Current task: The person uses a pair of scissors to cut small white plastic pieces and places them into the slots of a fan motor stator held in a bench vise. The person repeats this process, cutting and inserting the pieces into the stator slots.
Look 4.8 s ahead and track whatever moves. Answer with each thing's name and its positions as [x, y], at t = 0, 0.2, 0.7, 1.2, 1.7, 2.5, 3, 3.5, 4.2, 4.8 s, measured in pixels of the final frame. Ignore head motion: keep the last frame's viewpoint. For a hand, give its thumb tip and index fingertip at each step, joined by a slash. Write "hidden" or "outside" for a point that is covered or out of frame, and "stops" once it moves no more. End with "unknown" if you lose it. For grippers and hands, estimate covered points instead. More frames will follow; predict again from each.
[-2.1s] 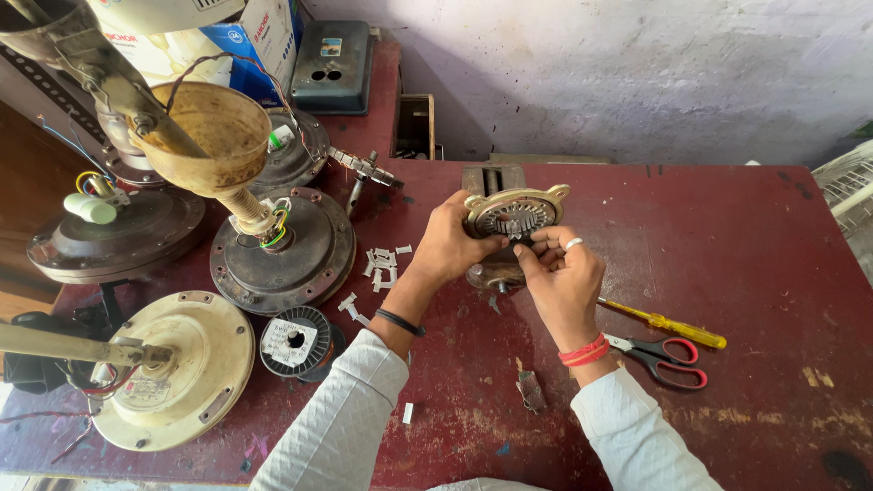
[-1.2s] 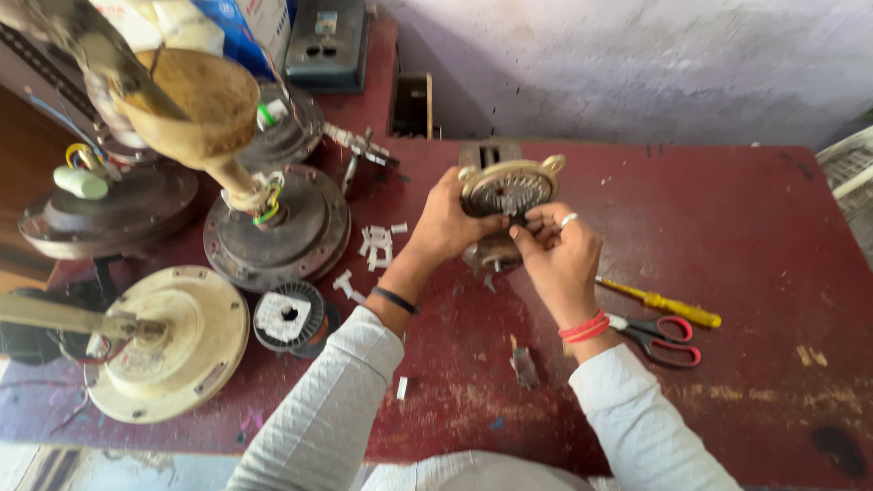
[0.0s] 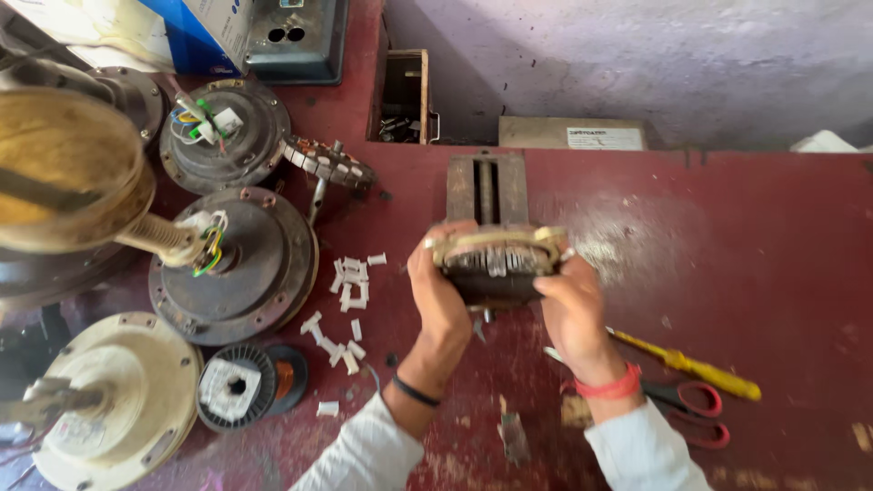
left hand: [431, 234]/[470, 230] [431, 239]/[463, 231] [441, 205]/[465, 196] [429, 218]/[442, 213] [333, 365]/[338, 354] [355, 355]/[355, 337] [380, 343]/[383, 338] [415, 341]/[418, 326] [421, 327]/[416, 317] [411, 334]/[414, 324]
right hand: [540, 269]/[519, 233] [569, 215]/[535, 228] [559, 188]/[541, 190] [554, 209]/[533, 211] [554, 377]/[559, 350] [495, 379]/[496, 343] [488, 382]/[486, 352] [430, 356]/[426, 335] [434, 333]/[434, 325] [429, 334]/[428, 322]

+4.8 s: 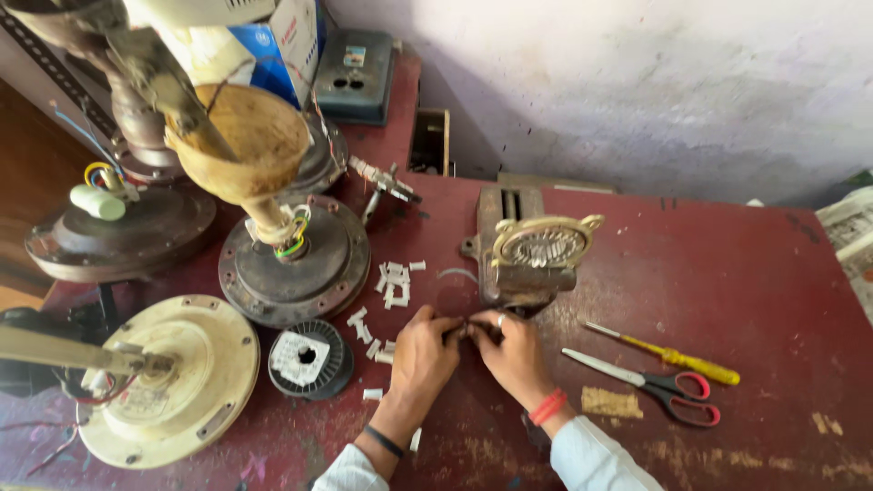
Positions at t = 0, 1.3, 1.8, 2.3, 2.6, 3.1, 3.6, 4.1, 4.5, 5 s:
scissors with red and black handles: [649, 383] [571, 368] [571, 367] [561, 365] [555, 347] [543, 340] [546, 349] stops
small white plastic piece: hidden [472, 328] [463, 328] [454, 324] stops
left hand: [455, 329]/[457, 320] [464, 339]/[465, 321] [463, 326]/[462, 324] [445, 317]/[430, 310] [451, 328]/[431, 310] [458, 327]/[432, 317] [452, 317]/[440, 304] [444, 313]/[443, 303] [444, 316]/[442, 304] [459, 323]/[443, 309]
right hand: [473, 327]/[472, 318] [536, 348]/[527, 333] [520, 339]/[521, 326] [486, 343]/[484, 332] [483, 340]/[476, 333] [488, 354]/[469, 322] [489, 354]/[469, 323] [495, 360]/[473, 333] [494, 351]/[470, 324] [492, 355]/[472, 332]

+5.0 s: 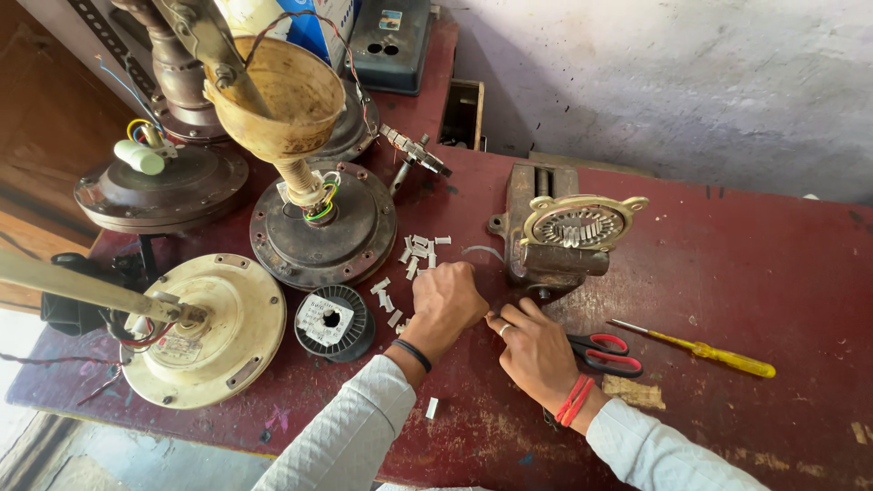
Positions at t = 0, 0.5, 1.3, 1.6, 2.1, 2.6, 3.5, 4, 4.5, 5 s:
scissors with red and black handles: [572, 345] [579, 363] [573, 372] [574, 368] [573, 361] [577, 344] [578, 340] [580, 342] [576, 339] [575, 354]
left hand: [481, 308]/[465, 293] [474, 292]/[472, 286] [473, 321]/[475, 310] [471, 323]/[474, 307] [477, 319]/[473, 304] [468, 314]/[457, 305] [469, 316]/[465, 299] [479, 304]/[470, 293] [490, 310]/[475, 291] [478, 320]/[455, 293]
right hand: [513, 343]/[494, 318] [517, 356]/[496, 326] [504, 330]/[514, 328] [496, 330]/[504, 323] [498, 328]/[503, 327] [496, 325]/[503, 321] [501, 316]/[507, 319] [501, 312]/[508, 313] [500, 308]/[506, 309] [494, 317]/[502, 322]

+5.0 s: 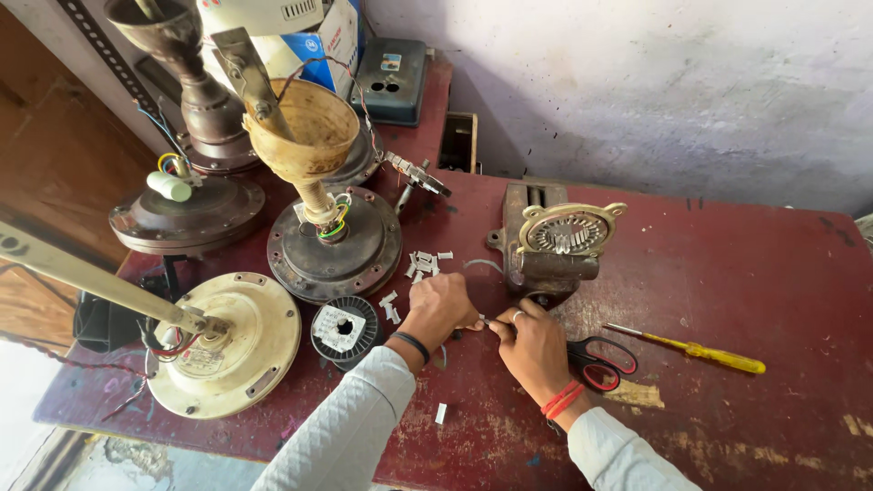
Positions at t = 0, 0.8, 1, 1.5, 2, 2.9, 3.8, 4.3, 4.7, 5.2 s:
scissors with red and black handles: [572, 352] [574, 353] [588, 366] [604, 382] [585, 365] [562, 335] [564, 343] [556, 326] stops
small white plastic piece: [482, 321] [477, 319] [475, 319] [479, 342] [470, 324] [468, 314] [468, 309] [457, 321] [459, 321] [463, 324]
left hand: [480, 325]/[457, 301] [480, 317]/[476, 300] [473, 329]/[461, 320] [462, 334]/[473, 318] [467, 324]/[469, 316] [451, 331]/[472, 309] [459, 334]/[471, 304] [462, 322]/[464, 306] [461, 312]/[453, 296] [471, 316]/[450, 299]
right hand: [494, 321]/[502, 325] [502, 322]/[511, 322] [516, 330]/[522, 328] [529, 340]/[538, 338] [511, 341]/[509, 333] [501, 335]/[491, 317] [504, 341]/[492, 327] [496, 332]/[487, 320] [487, 327]/[483, 319] [493, 331]/[485, 322]

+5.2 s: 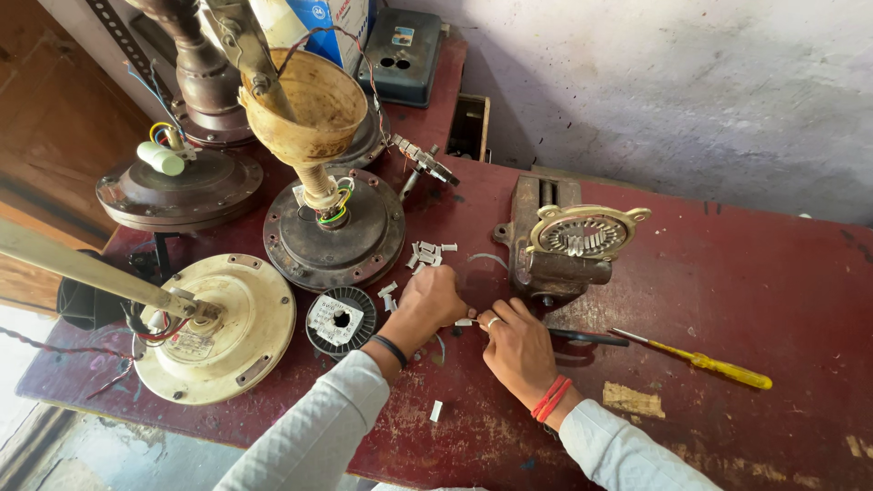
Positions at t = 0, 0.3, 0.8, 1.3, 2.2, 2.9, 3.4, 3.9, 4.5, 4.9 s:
scissors with red and black handles: [557, 333] [555, 331] [558, 337] [559, 330] [561, 345] [555, 339] [553, 340] [555, 334] [555, 352] [558, 350]
left hand: [473, 314]/[451, 295] [467, 303]/[458, 292] [464, 303]/[457, 289] [466, 304]/[458, 292] [454, 323]/[457, 313] [459, 326]/[453, 316] [451, 313]/[444, 293] [469, 306]/[450, 291] [452, 321]/[446, 292] [452, 323]/[439, 290]
right hand: [495, 331]/[487, 321] [496, 335]/[485, 323] [495, 334]/[486, 323] [497, 336]/[485, 321] [490, 327]/[488, 321] [477, 329]/[483, 324] [475, 327]/[482, 326] [484, 324]/[489, 324] [486, 314]/[492, 317] [478, 325]/[485, 327]

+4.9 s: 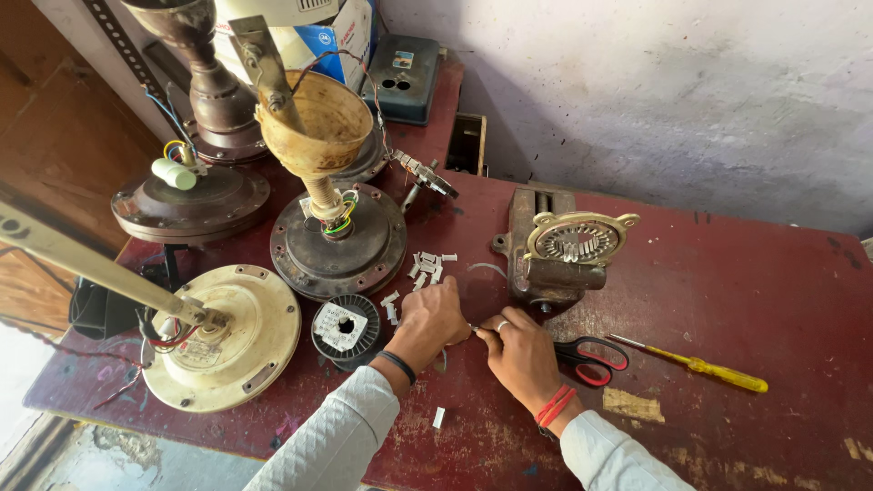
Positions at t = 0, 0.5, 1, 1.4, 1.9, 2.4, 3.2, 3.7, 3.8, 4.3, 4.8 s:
scissors with red and black handles: [561, 352] [562, 354] [620, 383] [622, 390] [642, 390] stops
small white plastic piece: [472, 326] [467, 329] [461, 333] [468, 345] [522, 345] [538, 331] [536, 329] [536, 325] [536, 324] [538, 327] [550, 311]
left hand: [456, 330]/[443, 297] [457, 333]/[451, 300] [458, 336]/[459, 327] [458, 348]/[464, 335] [519, 334]/[527, 326] [534, 336]/[533, 325] [532, 333]/[534, 321] [528, 323]/[531, 322] [530, 321]/[533, 320] [533, 327]/[529, 329] [542, 311]/[538, 303]
right hand: [482, 330]/[488, 332] [485, 325]/[492, 325] [533, 352]/[535, 345] [534, 361]/[540, 351] [521, 362]/[525, 335] [546, 338]/[534, 329] [539, 340]/[538, 325] [540, 333]/[543, 320] [541, 331]/[542, 322] [542, 332]/[541, 327] [553, 322]/[552, 313]

